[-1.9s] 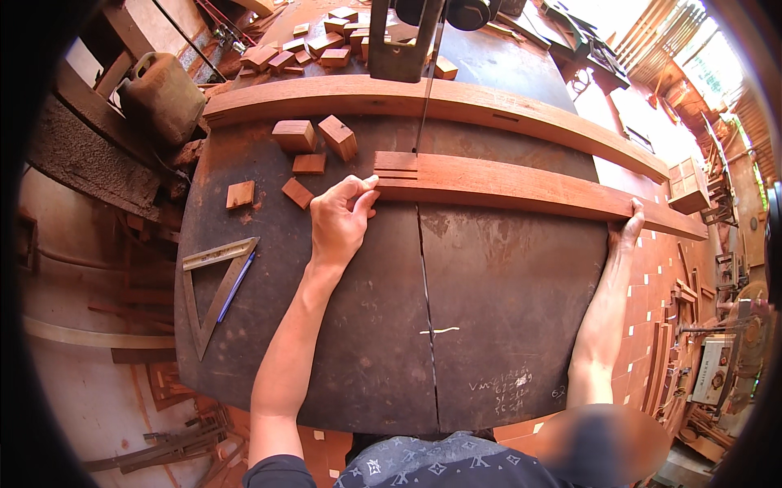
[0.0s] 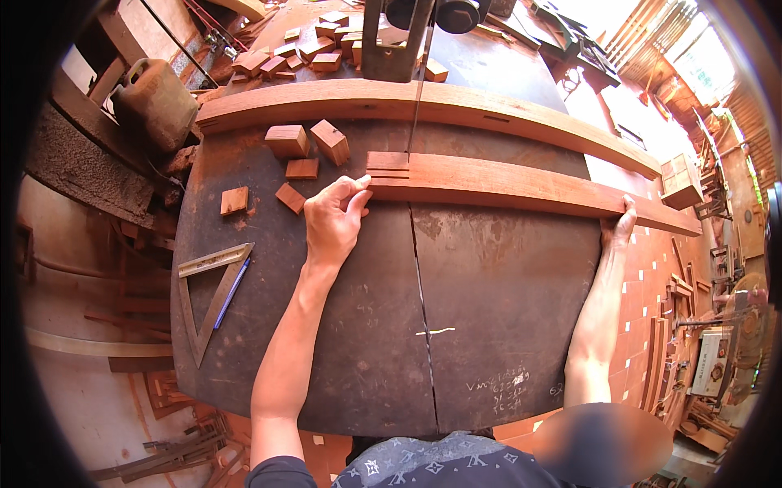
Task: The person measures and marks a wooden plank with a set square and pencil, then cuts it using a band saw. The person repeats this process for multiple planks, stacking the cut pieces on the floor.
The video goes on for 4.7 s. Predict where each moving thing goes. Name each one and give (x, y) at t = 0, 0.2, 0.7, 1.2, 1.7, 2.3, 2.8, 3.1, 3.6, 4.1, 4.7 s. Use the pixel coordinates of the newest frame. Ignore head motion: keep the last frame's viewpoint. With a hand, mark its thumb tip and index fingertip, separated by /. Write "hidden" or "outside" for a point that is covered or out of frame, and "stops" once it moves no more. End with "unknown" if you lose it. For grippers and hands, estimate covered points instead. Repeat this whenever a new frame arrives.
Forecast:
long wooden plank with slotted ends: (535, 189) (534, 184) (535, 181) (535, 179) (534, 178) (534, 177) (533, 180) (534, 179) (535, 177) (538, 177) (545, 175)
left hand: (366, 188)/(366, 183) (366, 183)/(366, 179) (367, 180)/(367, 175) (366, 179)/(368, 175) (365, 179)/(366, 179) (366, 178)/(365, 179) (368, 178)/(365, 176) (368, 176)/(367, 173) (367, 174)/(369, 171) (370, 180)/(370, 176) (384, 179)/(382, 178)
right hand: (628, 194)/(621, 190) (628, 191)/(621, 187) (628, 189)/(621, 185) (627, 188)/(619, 183) (626, 185)/(619, 181) (626, 186)/(620, 182) (628, 188)/(621, 183) (628, 187)/(621, 182) (626, 185)/(619, 180) (625, 183)/(618, 179) (627, 177)/(620, 175)

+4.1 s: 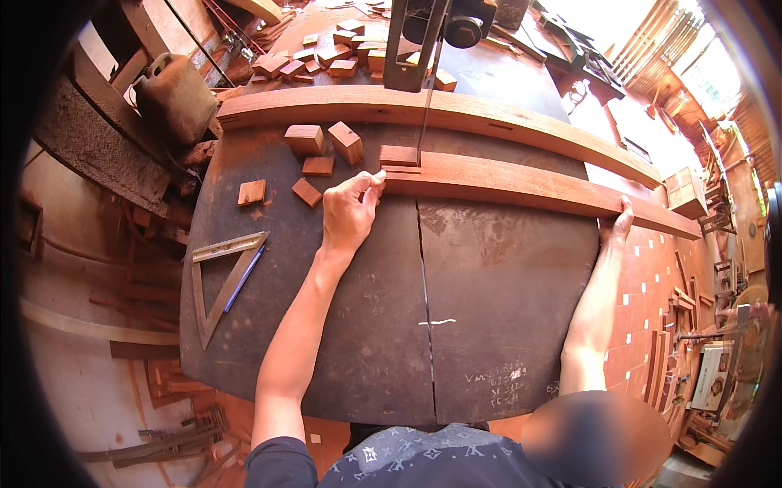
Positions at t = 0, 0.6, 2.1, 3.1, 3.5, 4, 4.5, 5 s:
long wooden plank with slotted ends: (540, 187) (547, 187) (550, 186) (553, 185) (563, 199) (642, 183) (727, 176) (296, 198)
left hand: (381, 183)/(382, 179) (395, 183)/(393, 181) (395, 175)/(395, 175) (399, 169)/(399, 171) (410, 220)/(406, 218) (439, 258)/(436, 251) unknown
right hand: (625, 194)/(619, 191) (628, 189)/(621, 188) (630, 191)/(624, 188) (630, 193)/(625, 194) (654, 201)/(644, 190) unknown

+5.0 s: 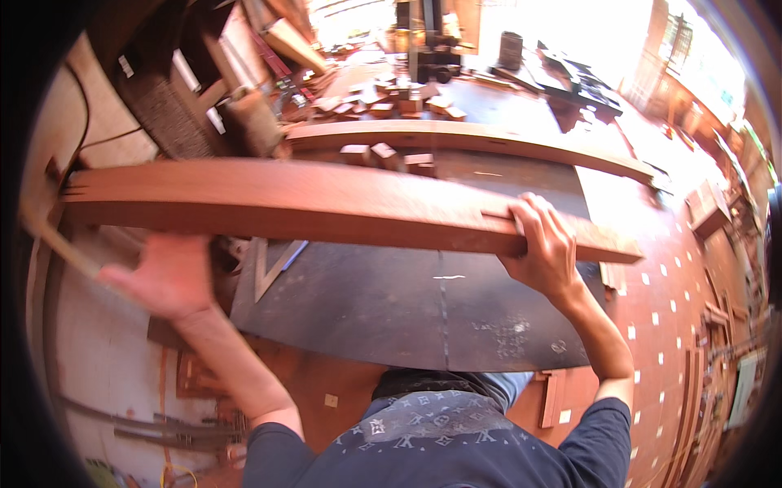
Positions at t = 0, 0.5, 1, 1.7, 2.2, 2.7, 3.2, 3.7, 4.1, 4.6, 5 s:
long wooden plank with slotted ends: (348, 205) (418, 230) (492, 238) (486, 245) (486, 243) (498, 250) stops
left hand: (111, 266)/(155, 183) (330, 219)/(347, 215) (457, 260)/(465, 264) (334, 233)/(332, 227) (332, 233)/(332, 229) (345, 211)/(339, 200) (427, 178)/(423, 155) (399, 111)/(385, 105) (384, 155)/(391, 146) (351, 166)/(346, 156) (344, 200)/(348, 180)
right hand: (511, 239)/(516, 205) (523, 270)/(532, 227) (518, 253)/(528, 219) (585, 430)/(556, 418) (591, 424)/(554, 414) (549, 345)/(549, 325) (463, 307)/(465, 302) (460, 306)/(463, 301) (461, 306)/(464, 302) (470, 304)/(473, 300) (479, 296)/(483, 294)

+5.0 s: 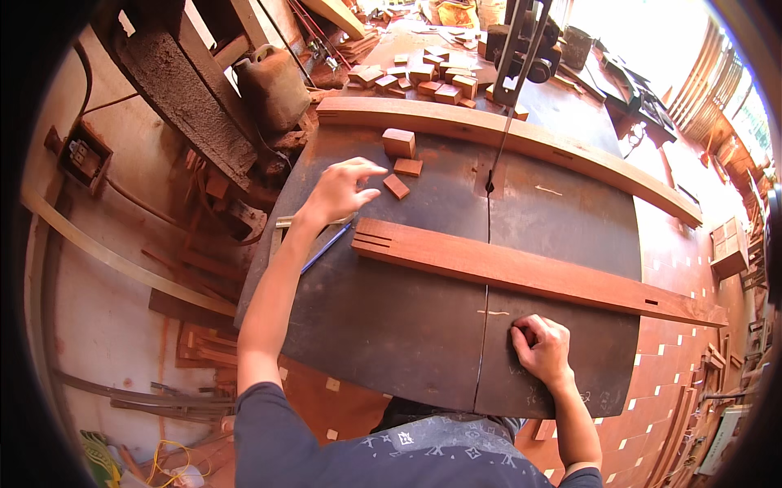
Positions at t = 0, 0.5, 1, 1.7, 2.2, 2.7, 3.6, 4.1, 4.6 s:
long wooden plank with slotted ends: (538, 276) (538, 276) (538, 276) (538, 276) (538, 276) (538, 276) (571, 249) stops
small square wooden block: (341, 180) (341, 180) (341, 180) (374, 120) hidden hidden hidden hidden hidden
left hand: (375, 195)/(381, 171) (389, 194)/(399, 167) (409, 96)/(394, 70) (392, 103)/(367, 106) (348, 185)/(347, 180) (379, 253)/(367, 230) (358, 214)/(348, 172) (366, 218)/(353, 164) (410, 232)/(406, 212)
right hand: (516, 329)/(520, 328) (515, 329)/(519, 330) (516, 330)/(520, 330) (515, 328)/(520, 330) (513, 330)/(517, 331) (531, 303)/(558, 272) (586, 274)/(612, 241) stops

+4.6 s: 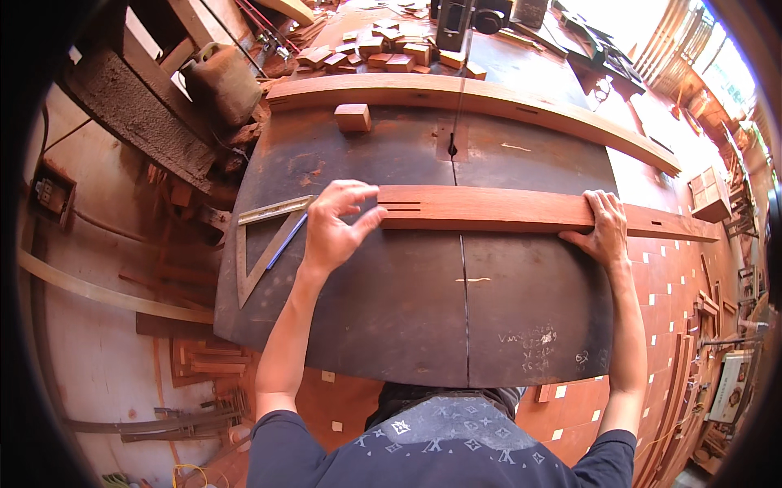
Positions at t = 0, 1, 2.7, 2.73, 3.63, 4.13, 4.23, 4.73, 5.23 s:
long wooden plank with slotted ends: (547, 211) (543, 210) (546, 218) (552, 219) (566, 180) (562, 179) (560, 178) stops
left hand: (374, 207)/(367, 187) (377, 217)/(371, 219) (382, 227)/(377, 224) (384, 226)/(378, 224) (418, 183)/(414, 180) (416, 174)/(410, 172) stops
right hand: (564, 233)/(586, 196) (505, 228)/(513, 206) (607, 227)/(609, 236) (622, 229)/(622, 242) (652, 183)/(642, 185) stops

